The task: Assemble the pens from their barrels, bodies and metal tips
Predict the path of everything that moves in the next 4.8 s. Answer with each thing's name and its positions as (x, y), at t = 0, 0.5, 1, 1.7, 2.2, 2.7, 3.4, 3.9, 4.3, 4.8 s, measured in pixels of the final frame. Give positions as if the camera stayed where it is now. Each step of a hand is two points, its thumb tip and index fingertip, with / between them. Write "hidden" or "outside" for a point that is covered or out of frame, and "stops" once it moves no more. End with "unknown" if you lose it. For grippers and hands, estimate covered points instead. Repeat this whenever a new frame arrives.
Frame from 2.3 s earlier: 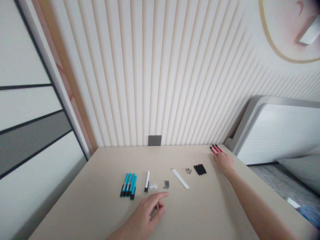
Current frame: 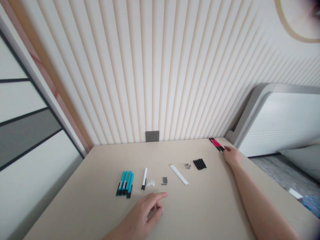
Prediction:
white pen barrel with black clip: (145, 179) (145, 179) (145, 179) (145, 179) (144, 181) (143, 181) (144, 180) (151, 184) (153, 184) (153, 186)
left hand: (161, 210)/(168, 196) (161, 211)/(168, 197) (152, 198)/(160, 191) (142, 190)/(146, 178) (146, 192)/(148, 187) (141, 187)/(144, 181) (143, 186)/(144, 186) (148, 188)/(150, 187) (149, 189)/(152, 187) (150, 190)/(154, 188)
right hand: (225, 150)/(224, 147) (225, 150)/(223, 147) (226, 149)/(224, 147) (172, 168)/(167, 166) (169, 181)/(165, 178) (167, 185)/(164, 184) (156, 189)/(153, 187) (166, 184)/(160, 182) (166, 188)/(159, 186) (164, 190)/(158, 187)

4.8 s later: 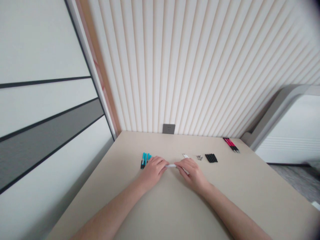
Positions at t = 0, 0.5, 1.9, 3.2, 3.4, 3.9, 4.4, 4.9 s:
thin white ink refill: hidden hidden (187, 153) (178, 160) (179, 163) (179, 165) (181, 164) (177, 168)
left hand: (167, 167)/(170, 167) (167, 167)/(169, 167) (168, 169)/(170, 168) (166, 167)/(168, 166) (167, 167)/(169, 167) (166, 167)/(171, 166) (164, 164)/(167, 161) (164, 160)/(161, 159)
right hand: (179, 168)/(174, 166) (189, 160)/(187, 160) (187, 156)/(184, 155) (178, 167)/(177, 157) (180, 165)/(177, 163) (180, 166)/(177, 166) (181, 166)/(178, 167) (178, 168)/(176, 172)

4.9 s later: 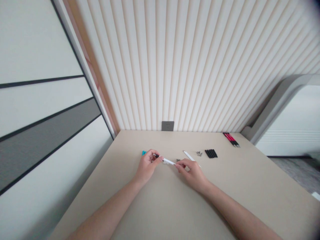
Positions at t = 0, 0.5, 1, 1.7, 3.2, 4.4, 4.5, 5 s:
white pen barrel with black clip: (165, 160) (165, 160) (167, 160) (168, 172) (161, 154) (164, 160) stops
thin white ink refill: (177, 165) (177, 165) (179, 160) (181, 167) (164, 143) (174, 157) stops
left hand: (163, 158)/(160, 157) (163, 158)/(160, 158) (165, 162)/(165, 160) (170, 174)/(171, 174) (162, 157)/(163, 158) (161, 163)/(162, 162) stops
right hand: (177, 165)/(176, 169) (177, 165)/(176, 169) (180, 162)/(178, 163) (180, 167)/(179, 169) (189, 156)/(185, 157) (205, 149)/(203, 148) (211, 149)/(209, 148) (208, 152)/(208, 153)

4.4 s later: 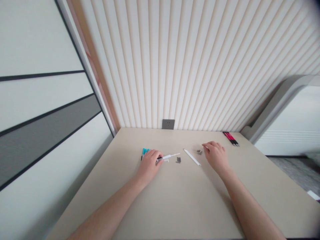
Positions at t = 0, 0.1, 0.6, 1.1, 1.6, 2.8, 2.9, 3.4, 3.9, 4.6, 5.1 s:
white pen barrel with black clip: (164, 157) (165, 158) (164, 159) (165, 160) (163, 158) (167, 163) (167, 163) (170, 166) (172, 161) (170, 156) (169, 156)
black pen grip section: (207, 152) (207, 152) (209, 150) (206, 149) (187, 152) (180, 162) (180, 162) (183, 165) (187, 161) (184, 156) (183, 157)
left hand: (162, 160)/(162, 160) (162, 161)/(162, 160) (164, 161)/(164, 160) (163, 161)/(164, 161) (161, 160)/(162, 159) (165, 164)/(166, 164) (165, 164)/(166, 164) (168, 169)/(168, 165) (166, 163)/(166, 163) (163, 157)/(163, 157) (163, 157)/(163, 157)
right hand: (205, 148)/(203, 147) (211, 147)/(208, 146) (208, 151)/(208, 151) (207, 150)/(205, 146) (188, 153)/(189, 152) (181, 166)/(181, 164) (181, 166)/(179, 162) (178, 167)/(173, 166) (181, 164)/(179, 161) (185, 157)/(184, 161) (186, 156)/(185, 160)

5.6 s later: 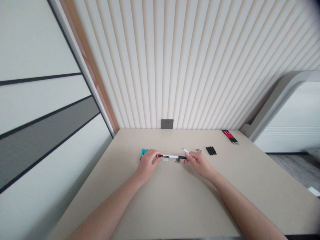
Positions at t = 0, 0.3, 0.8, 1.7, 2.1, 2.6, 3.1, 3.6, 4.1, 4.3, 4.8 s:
black pen grip section: (182, 157) (182, 155) (180, 157) (180, 154) (179, 151) (179, 151) (180, 153) (178, 152) (180, 152) (179, 152) (179, 157)
metal pen tip: hidden hidden hidden hidden (190, 148) (187, 149) (186, 152) (184, 152) (185, 152) (185, 152) hidden
right hand: (186, 154)/(185, 163) (184, 157)/(183, 154) (184, 158)/(183, 162) (198, 151)/(198, 152) (192, 147)/(191, 148) (189, 150)/(188, 149) (186, 154)/(185, 151) (185, 154)/(183, 150) (188, 151)/(184, 155) (186, 154)/(184, 153) (185, 157)/(186, 166)

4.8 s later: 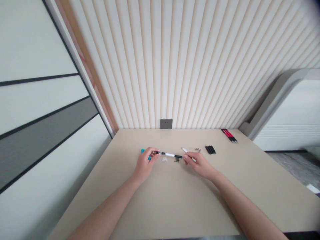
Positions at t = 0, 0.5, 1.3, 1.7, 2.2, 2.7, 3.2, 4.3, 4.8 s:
white pen barrel with black clip: (166, 154) (167, 156) (164, 154) (166, 157) (173, 164) (172, 163) (172, 163) (175, 163) (176, 155)
black pen grip section: (178, 157) (180, 159) (170, 170) (168, 176) (170, 181) (170, 179) (172, 180) (169, 181) (164, 159)
metal pen tip: hidden hidden hidden (169, 183) (168, 189) (169, 187) (172, 188) (166, 187) hidden
left hand: (159, 154)/(159, 153) (160, 157)/(160, 156) (169, 162)/(161, 144) (171, 166)/(164, 146) (174, 173)/(174, 159) (175, 171)/(174, 171) (176, 171)/(176, 169) (177, 171)/(177, 169) (167, 161)/(168, 158)
right hand: (184, 156)/(185, 165) (185, 162)/(187, 170) (171, 176)/(178, 184) (171, 173)/(177, 181) (178, 163)/(175, 150) (176, 165)/(173, 152) (176, 163)/(172, 152) (176, 165)/(178, 153) (183, 154)/(187, 152)

